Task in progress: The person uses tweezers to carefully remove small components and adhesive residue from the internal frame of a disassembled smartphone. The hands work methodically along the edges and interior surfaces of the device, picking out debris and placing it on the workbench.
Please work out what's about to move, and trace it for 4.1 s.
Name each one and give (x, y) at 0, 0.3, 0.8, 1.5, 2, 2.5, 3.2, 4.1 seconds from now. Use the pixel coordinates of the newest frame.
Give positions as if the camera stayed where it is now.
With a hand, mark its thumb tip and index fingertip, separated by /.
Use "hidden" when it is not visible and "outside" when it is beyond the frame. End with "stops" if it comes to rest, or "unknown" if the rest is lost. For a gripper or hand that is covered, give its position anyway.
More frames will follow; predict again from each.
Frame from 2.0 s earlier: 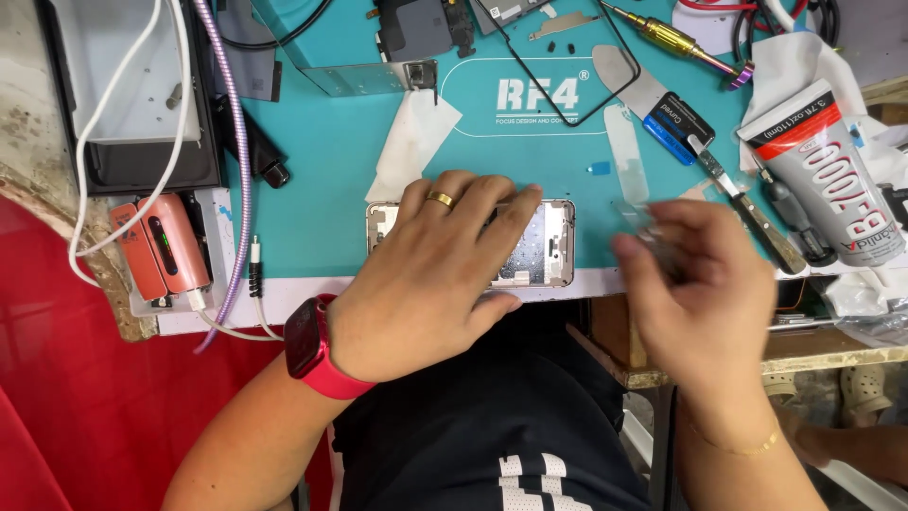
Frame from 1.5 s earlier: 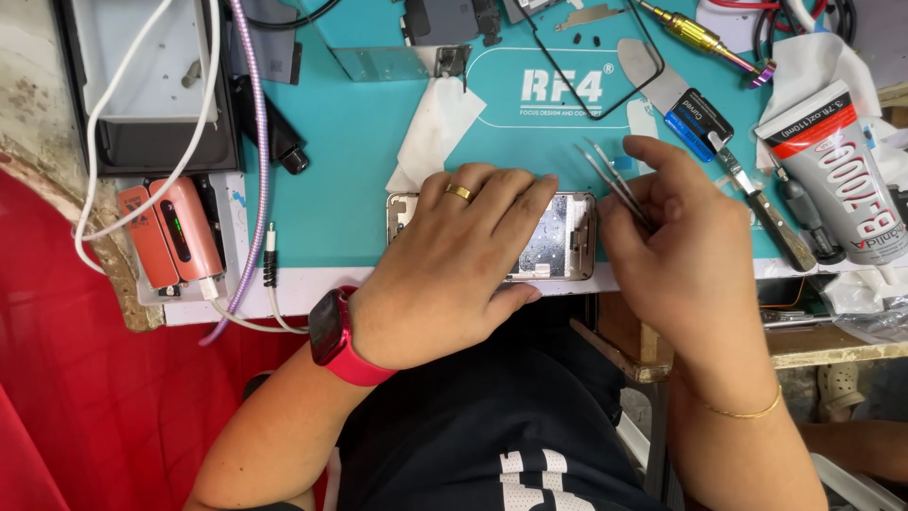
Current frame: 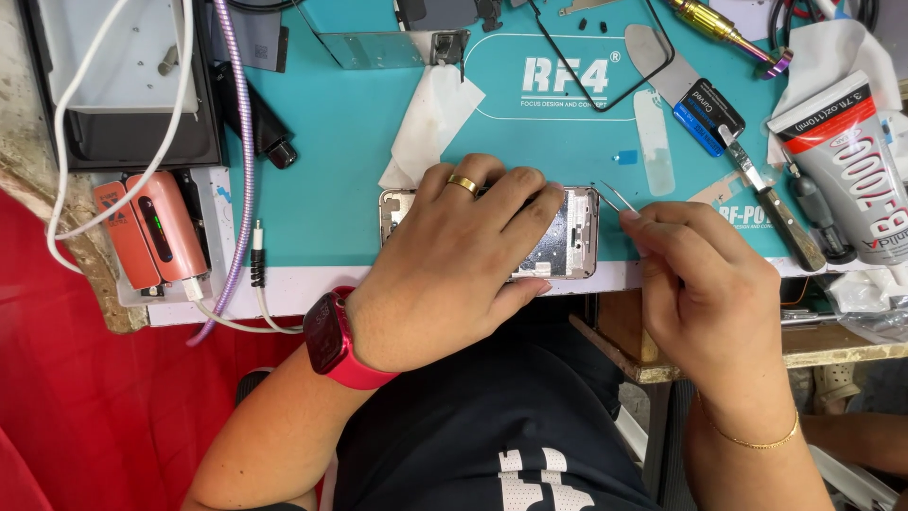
curved metal tweezers: (633, 213) (632, 212) (630, 209) (661, 212) (698, 210) (698, 207) (653, 208) (648, 214)
left hand: (542, 289)/(552, 200) (542, 290)/(552, 202) (542, 288)/(552, 199) (552, 290)/(556, 199) (573, 188)/(622, 188) (601, 174)/(640, 176) (566, 259)/(606, 239) (565, 190)/(606, 200)
right hand: (668, 245)/(627, 228) (661, 238)/(625, 227) (663, 236)/(624, 222) (680, 236)/(666, 227) (706, 234)/(706, 219) (708, 230)/(710, 218) (675, 233)/(655, 225) (679, 239)/(650, 231)

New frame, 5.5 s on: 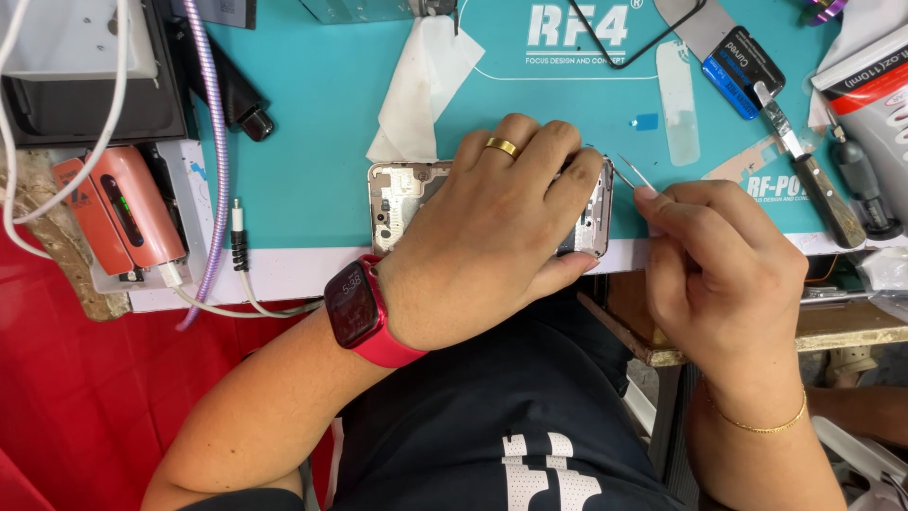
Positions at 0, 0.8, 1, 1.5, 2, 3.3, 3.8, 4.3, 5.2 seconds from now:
curved metal tweezers: (644, 186) (640, 185) (638, 188) (631, 191) (673, 197) (650, 166) (641, 170) (676, 308) (665, 183)
left hand: (590, 258)/(583, 171) (585, 254)/(578, 168) (583, 258)/(577, 163) (598, 249)/(574, 151) (603, 250)/(575, 158) (589, 254)/(585, 164) (588, 256)/(582, 167) (605, 308)/(632, 280) (572, 257)/(566, 160)
right hand: (679, 213)/(643, 202) (674, 225)/(643, 216) (667, 229)/(637, 216) (644, 217)/(629, 225) (687, 235)/(669, 244) (735, 135)/(664, 146) (713, 147)/(651, 158) (744, 299)/(710, 287) (690, 202)/(646, 179)

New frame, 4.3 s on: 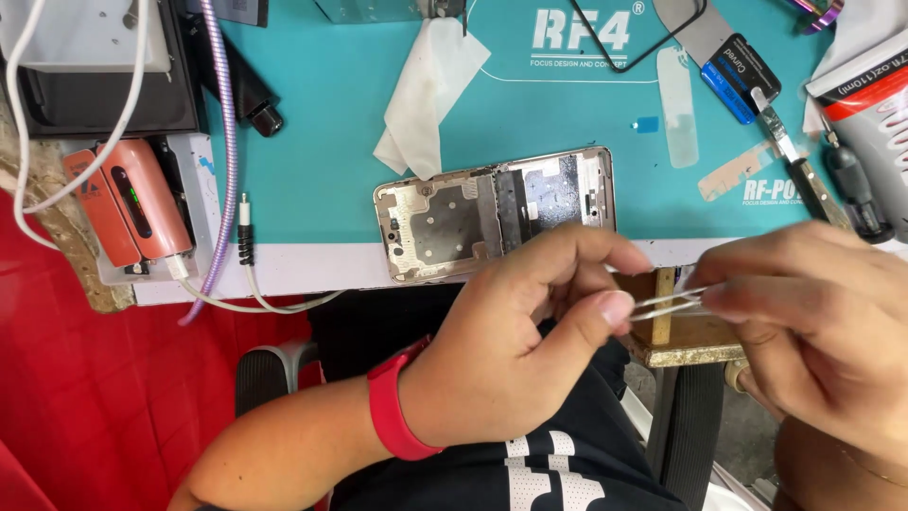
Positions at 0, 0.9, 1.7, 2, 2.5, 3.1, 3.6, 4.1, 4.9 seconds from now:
curved metal tweezers: (681, 301) (669, 181) (661, 171) (661, 169) (660, 169) (662, 170) (665, 185) (658, 159) (652, 166)
left hand: (613, 298)/(640, 271) (577, 253)/(574, 155) stops
right hand: (748, 292)/(714, 280) (694, 200)/(651, 177) (697, 194)/(655, 175) (701, 198)/(657, 174) (706, 205)/(659, 173) (704, 198)/(660, 176) (695, 195)/(648, 186) (701, 183)/(654, 174) (705, 186)/(669, 169)

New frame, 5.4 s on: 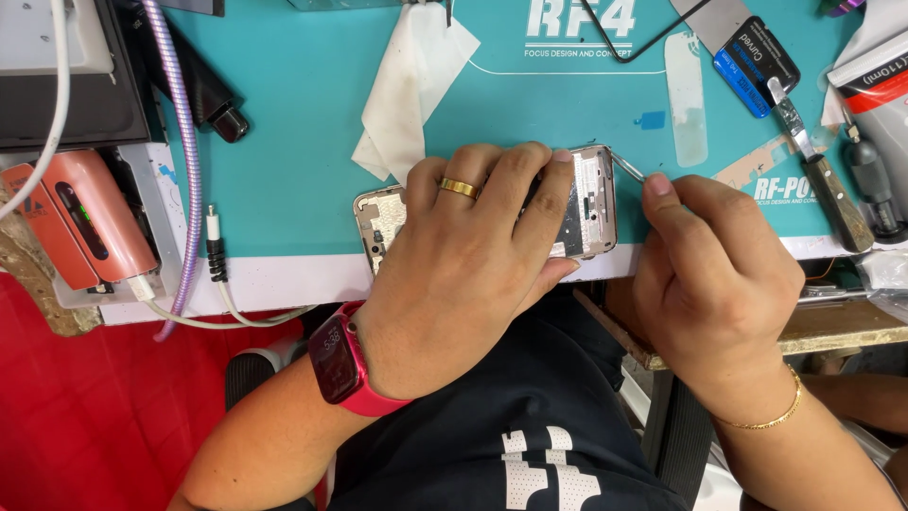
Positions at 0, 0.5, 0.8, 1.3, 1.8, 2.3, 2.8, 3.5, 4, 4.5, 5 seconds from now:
curved metal tweezers: (638, 175) (657, 163) (663, 164) (655, 170) (647, 169) (654, 158) (664, 158) (745, 154) (660, 164) (648, 162) (653, 167)
left hand: (572, 264)/(561, 158) (570, 260)/(557, 157) (569, 262)/(556, 160) (569, 262)/(560, 162) (572, 262)/(559, 160) (572, 259)/(557, 158) (534, 218)/(560, 162) (597, 116)/(606, 148) (615, 180)/(588, 145) (583, 263)/(569, 161) (582, 259)/(567, 158)
right hand: (691, 198)/(654, 185) (677, 171)/(665, 168) (677, 170)/(668, 165) (698, 181)/(671, 173) (694, 187)/(663, 171) (685, 166)/(665, 166) (686, 164)/(674, 157) (757, 166)/(756, 154) (717, 191)/(670, 174) (710, 195)/(656, 172) (705, 189)/(660, 178)

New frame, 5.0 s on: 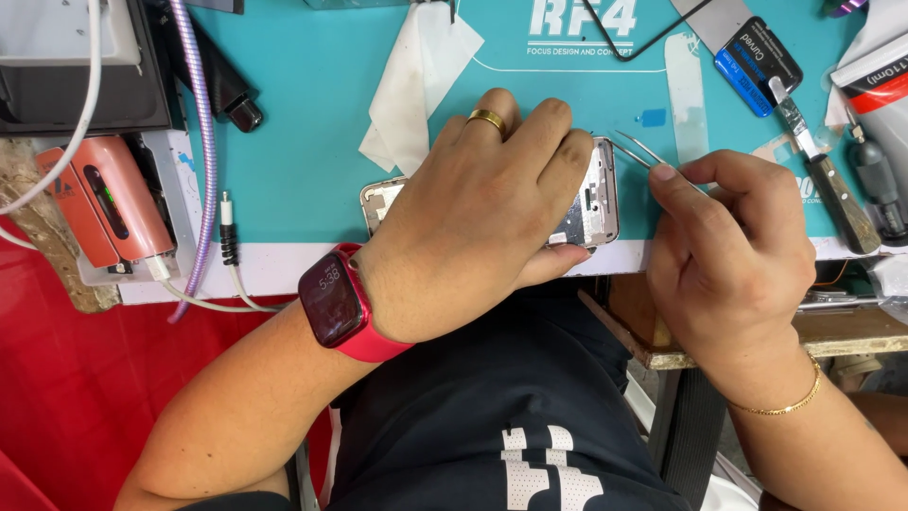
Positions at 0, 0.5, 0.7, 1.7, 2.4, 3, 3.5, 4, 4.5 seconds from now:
curved metal tweezers: (653, 162) (649, 160) (648, 163) (666, 146) (647, 153) (665, 150) (649, 390) (642, 251) (654, 284)
left hand: (581, 253)/(567, 150) (582, 250)/(566, 151) (584, 252)/(562, 152) (555, 271)/(573, 159) (554, 272)/(570, 155) (553, 268)/(564, 157) (603, 383)/(633, 327) (544, 293)/(561, 302) (542, 261)/(559, 268)
right hand: (704, 184)/(659, 172) (703, 182)/(655, 173) (699, 192)/(655, 177) (737, 103)/(679, 123) (717, 122)/(658, 133) (685, 110)/(667, 145) (721, 388)/(670, 366) (701, 245)/(664, 245) (707, 261)/(675, 270)

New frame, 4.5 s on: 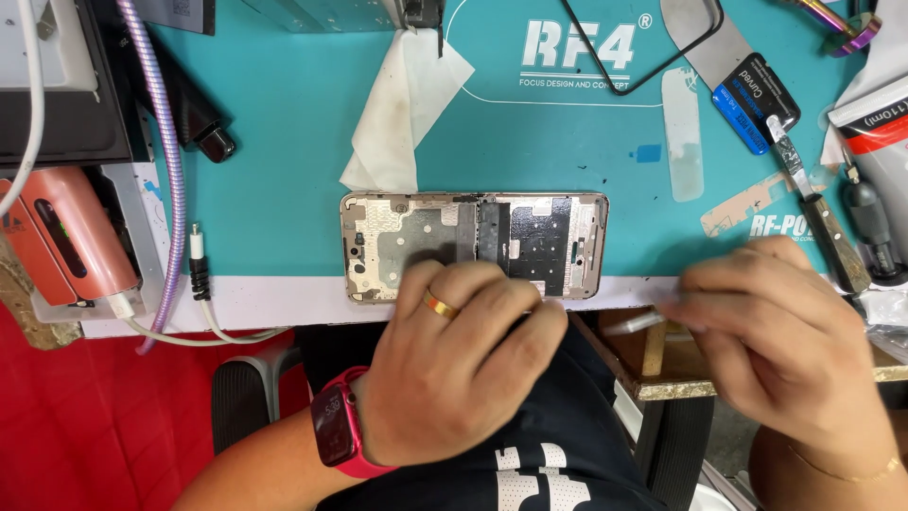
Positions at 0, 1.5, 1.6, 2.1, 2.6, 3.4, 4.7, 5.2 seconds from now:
curved metal tweezers: (648, 321) (653, 265) (654, 253) (679, 237) (683, 249) (634, 267) stops
left hand: (533, 307)/(551, 314) (511, 313)/(511, 201) (510, 313)/(511, 201) (545, 280)/(458, 202) (561, 264)/(521, 167) (564, 267)/(526, 180) (559, 269)/(525, 164) (560, 272)/(523, 173)
right hand: (703, 300)/(670, 308) (677, 274)/(627, 260) (666, 247)/(622, 256) (728, 262)/(691, 228) (701, 286)/(683, 262) (658, 295)/(634, 281) (649, 301)/(632, 291) (656, 315)/(635, 283)

